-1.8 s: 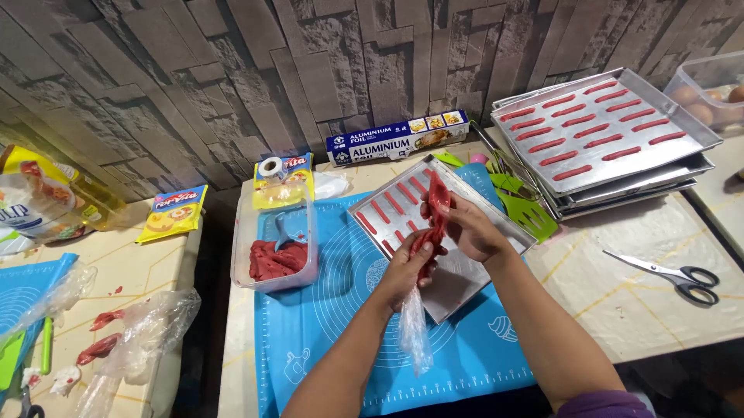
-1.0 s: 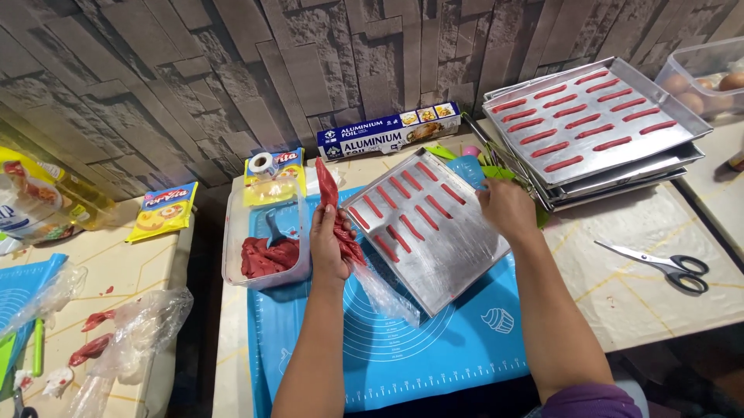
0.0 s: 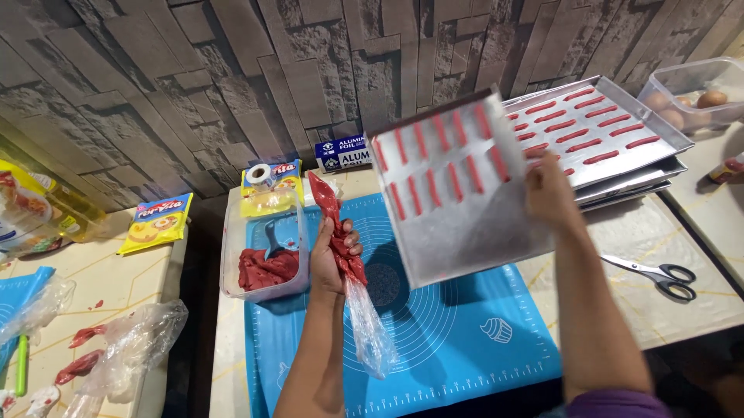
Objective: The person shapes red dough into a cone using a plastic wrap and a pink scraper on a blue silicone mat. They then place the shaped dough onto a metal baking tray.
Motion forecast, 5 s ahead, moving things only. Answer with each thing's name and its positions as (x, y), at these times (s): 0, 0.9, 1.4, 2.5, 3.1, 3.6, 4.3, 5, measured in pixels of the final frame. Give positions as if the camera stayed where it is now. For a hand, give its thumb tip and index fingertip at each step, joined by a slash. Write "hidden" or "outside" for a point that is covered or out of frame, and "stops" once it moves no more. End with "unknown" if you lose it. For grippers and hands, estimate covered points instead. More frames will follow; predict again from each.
plastic piping bag of red dough: (349, 267) (377, 266) (381, 258) (403, 254) (401, 257) (408, 273) stops
metal baking tray with two rows of dough strips: (462, 188) (569, 138) (563, 134) stops
left hand: (329, 219)/(334, 206) (371, 233)/(373, 224) (375, 235)/(370, 215) (394, 235)/(372, 216) (384, 231)/(371, 215) (394, 237)/(390, 235) (386, 230)/(387, 236) (401, 230)/(390, 221)
right hand: (532, 169)/(527, 155) (644, 100)/(635, 105) (435, 175)/(428, 167) (392, 235)/(389, 225) (403, 238)/(401, 235) (399, 233)/(402, 237) (412, 228)/(413, 226) (389, 229)/(394, 218)

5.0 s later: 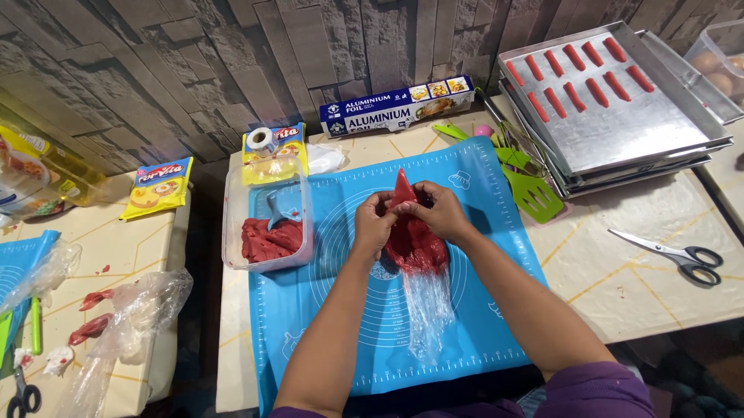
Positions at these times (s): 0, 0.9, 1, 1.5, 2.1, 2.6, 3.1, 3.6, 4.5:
plastic piping bag of red dough: (417, 250) (418, 233) (419, 232) (419, 234) (425, 232) (428, 231) (430, 230) (431, 235) (427, 242)
left hand: (412, 205)/(400, 195) (400, 221)/(392, 207) (404, 235)/(388, 220) (401, 248)/(384, 217) (394, 249)/(388, 233) (408, 257)/(402, 240) (413, 261)/(400, 241) (408, 253)/(393, 235) (407, 263)/(393, 236)
right hand: (399, 204)/(404, 192) (426, 202)/(438, 175) (435, 207)/(443, 179) (437, 221)/(432, 178) (445, 212)/(449, 181) (452, 257)/(450, 215) (449, 249)/(454, 215) (455, 248)/(461, 209) (470, 243)/(466, 219)

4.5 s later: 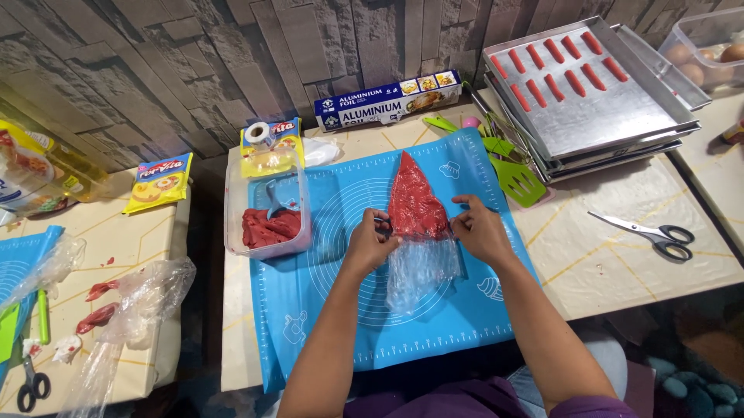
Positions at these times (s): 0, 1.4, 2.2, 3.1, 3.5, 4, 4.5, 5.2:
pink dough scraper: (539, 199) (542, 212) (550, 226) (398, 258) (390, 250) (408, 218) (429, 236) (404, 253)
left hand: (400, 243)/(387, 219) (381, 216)/(387, 209) (406, 235)/(403, 218) (420, 311)/(423, 277) (421, 310)/(422, 278) (417, 302)/(421, 277) (411, 292)/(431, 274) (447, 321)/(444, 283)
right hand: (459, 222)/(454, 201) (563, 235)/(557, 230) (542, 242)/(575, 216) (415, 262)/(409, 257) (404, 250)/(400, 245) (417, 226)/(412, 220) (447, 235)/(431, 237) (425, 251)/(419, 252)

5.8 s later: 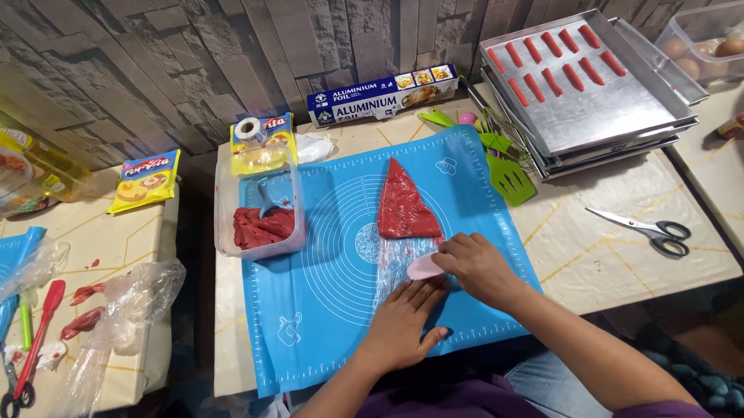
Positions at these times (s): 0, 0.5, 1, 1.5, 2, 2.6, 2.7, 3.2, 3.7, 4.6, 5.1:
plastic piping bag of red dough: (407, 229) (402, 226) (404, 225) (395, 224) (401, 224) (390, 227) (394, 234) (394, 234) (390, 233) (388, 229) (389, 219)
pink dough scraper: (429, 266) (421, 240) (394, 273) (393, 243) (369, 272) (387, 232) (405, 223) (424, 250) (402, 264) (399, 243) (406, 236)
left hand: (448, 328)/(446, 286) (447, 328)/(445, 282) (424, 333)/(415, 290) (423, 335)/(417, 289) (421, 335)/(412, 298) (411, 329)/(414, 294) (404, 322)/(409, 297) (392, 328)/(405, 299) (415, 302)/(423, 285) (435, 321)/(431, 308) (444, 286)/(445, 274)
right hand: (451, 260)/(439, 260) (445, 233)/(431, 231) (414, 268)/(410, 268) (410, 242)/(403, 246) (386, 268)/(383, 262) (397, 239)/(396, 242) (411, 233)/(393, 217) (455, 247)/(426, 244) (423, 261)/(416, 258) (416, 234)/(413, 240) (422, 224)/(418, 232)

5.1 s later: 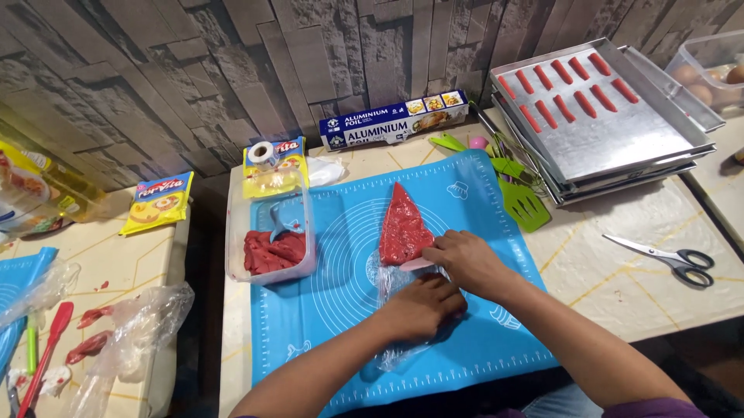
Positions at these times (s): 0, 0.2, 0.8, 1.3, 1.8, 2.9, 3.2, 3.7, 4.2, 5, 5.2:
plastic piping bag of red dough: (402, 246) (402, 244) (397, 242) (408, 256) (401, 257) (395, 263) (397, 259) (399, 261) (400, 257) stops
pink dough scraper: (420, 264) (417, 266) (409, 248) (410, 244) (398, 241) (376, 241) (378, 232) (397, 251) (388, 236) (408, 239) (402, 229)
left hand: (459, 318)/(461, 305) (449, 314)/(453, 316) (457, 316)/(451, 316) (468, 342)/(454, 335) (466, 338)/(454, 334) (455, 334)/(456, 333) (456, 334)/(457, 331) (461, 333)/(457, 332) (462, 329)/(462, 323) stops
right hand: (436, 252)/(432, 260) (426, 269)/(431, 263) (434, 242)/(422, 252) (425, 249)/(417, 241) (411, 242)/(412, 236) (387, 243)/(388, 239) (392, 233)/(387, 230) (414, 242)/(408, 248) (403, 230)/(399, 234) (430, 236)/(417, 238) (421, 228)/(411, 227)

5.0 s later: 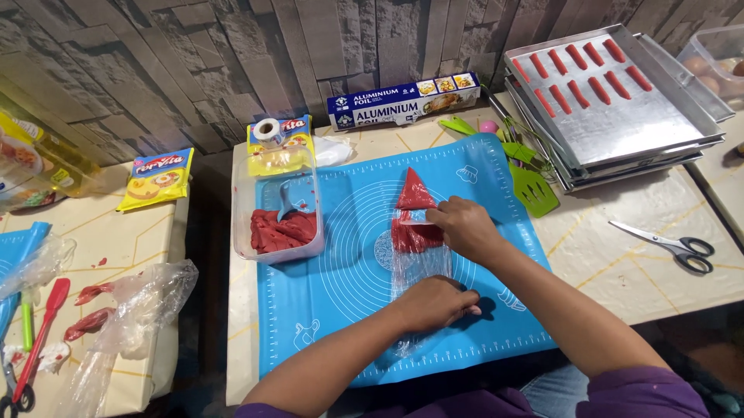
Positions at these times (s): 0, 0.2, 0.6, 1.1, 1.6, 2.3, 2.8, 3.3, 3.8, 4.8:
pink dough scraper: (417, 222) (411, 211) (401, 223) (386, 226) (400, 205) (377, 217) (470, 159) (463, 173) stops
left hand: (476, 310)/(469, 306) (473, 309)/(471, 306) (468, 309)/(468, 310) (467, 312)/(466, 311) (471, 310)/(469, 310) (467, 307)/(468, 309) (483, 297)/(474, 297) (416, 208)/(415, 195) (404, 212)/(399, 197) (386, 194)/(383, 183)
right hand: (439, 219)/(427, 221) (431, 210)/(421, 210) (419, 221)/(404, 223) (402, 221)/(396, 222) (408, 215)/(403, 210) (402, 222)/(388, 213) (462, 164)/(479, 148) (466, 178)/(480, 145) (415, 212)/(414, 191) (408, 215)/(408, 194)

